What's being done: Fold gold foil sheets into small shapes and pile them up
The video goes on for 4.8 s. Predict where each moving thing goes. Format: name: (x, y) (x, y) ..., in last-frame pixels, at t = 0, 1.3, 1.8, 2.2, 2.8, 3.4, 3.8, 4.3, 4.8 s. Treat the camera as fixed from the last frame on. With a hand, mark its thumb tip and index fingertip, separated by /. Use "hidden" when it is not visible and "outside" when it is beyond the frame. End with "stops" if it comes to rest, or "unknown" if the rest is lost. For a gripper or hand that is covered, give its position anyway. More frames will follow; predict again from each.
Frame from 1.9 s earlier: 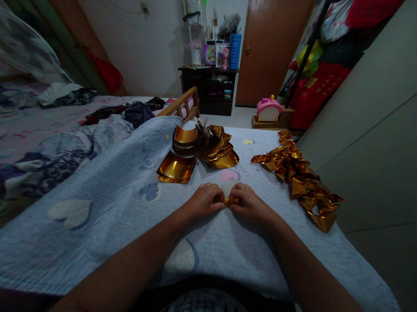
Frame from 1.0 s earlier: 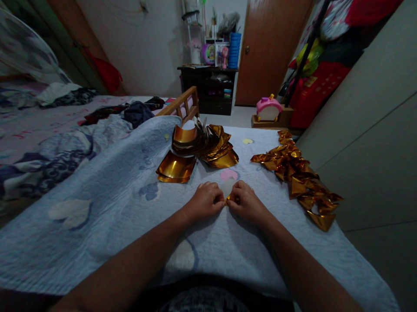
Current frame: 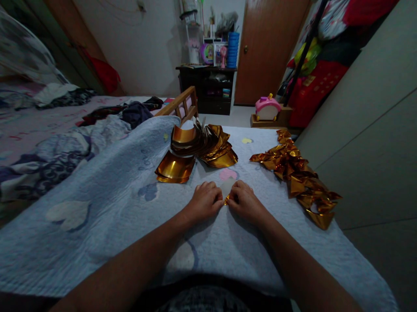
gold foil sheet with white backing: (226, 194) (229, 195) (231, 195) (232, 193) (232, 191) (230, 185) (233, 195) (228, 201) (230, 194)
left hand: (223, 201)/(219, 203) (225, 204)/(229, 200) (225, 204)/(230, 200) (227, 207)/(230, 200) (229, 201)/(228, 202) (232, 199)/(229, 201) (237, 208)/(234, 201) (224, 185)/(223, 190) (225, 187)/(219, 187)
right hand: (229, 198)/(231, 203) (228, 198)/(229, 188) (234, 200)/(232, 184) (242, 191)/(239, 191) (241, 187)/(239, 189) (235, 185)/(236, 188) (235, 186)/(235, 187) (235, 188)/(231, 185) (236, 189)/(236, 185)

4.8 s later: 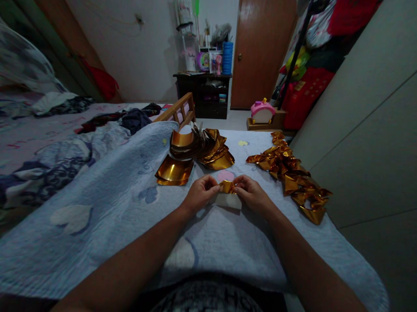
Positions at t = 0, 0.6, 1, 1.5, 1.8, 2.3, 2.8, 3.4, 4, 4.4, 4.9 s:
left hand: (222, 187)/(216, 188) (221, 194)/(227, 193) (222, 187)/(223, 184) (220, 194)/(226, 192) (220, 195)/(221, 194) (218, 199)/(221, 198) (219, 200)/(221, 199) (216, 195)/(220, 198) (219, 201)/(220, 199) stops
right hand: (232, 189)/(233, 185) (232, 192)/(235, 190) (230, 201)/(224, 192) (224, 205)/(221, 208) (221, 205)/(220, 208) (223, 199)/(221, 200) (223, 198)/(223, 200) (224, 197)/(223, 200) (223, 198)/(220, 197) (220, 199)/(220, 196) (228, 202)/(226, 191)

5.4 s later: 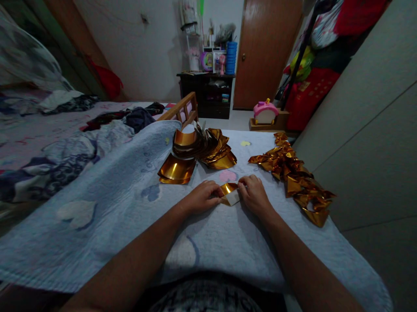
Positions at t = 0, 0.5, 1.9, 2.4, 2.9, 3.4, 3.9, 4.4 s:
gold foil sheet with white backing: (229, 193) (228, 195) (229, 206) stops
left hand: (220, 201)/(222, 199) (223, 201)/(222, 196) (229, 196)/(226, 186) (223, 198)/(229, 195) (224, 197)/(227, 192) stops
right hand: (239, 183)/(238, 185) (236, 188)/(237, 189) (229, 191)/(227, 187) (234, 192)/(231, 190) (234, 192)/(232, 192) (230, 195)/(229, 197) stops

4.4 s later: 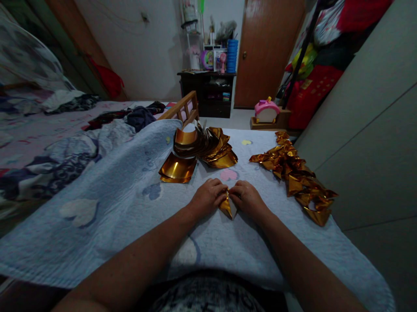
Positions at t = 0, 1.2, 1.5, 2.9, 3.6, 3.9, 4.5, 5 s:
gold foil sheet with white backing: (227, 204) (228, 205) (228, 205) (229, 204) (230, 205) (228, 207) (228, 196) (233, 192)
left hand: (225, 196)/(228, 190) (225, 195)/(230, 192) (225, 196)/(229, 193) (226, 195)/(229, 193) (224, 196)/(227, 193) (224, 199)/(229, 192) (218, 185)/(221, 186) (222, 193)/(223, 194)
right hand: (230, 194)/(228, 197) (232, 195)/(228, 198) (235, 194)/(229, 196) (240, 195)/(236, 193) (233, 191)/(233, 192) (230, 193)/(231, 192) (236, 184)/(235, 184) (238, 182)/(235, 183)

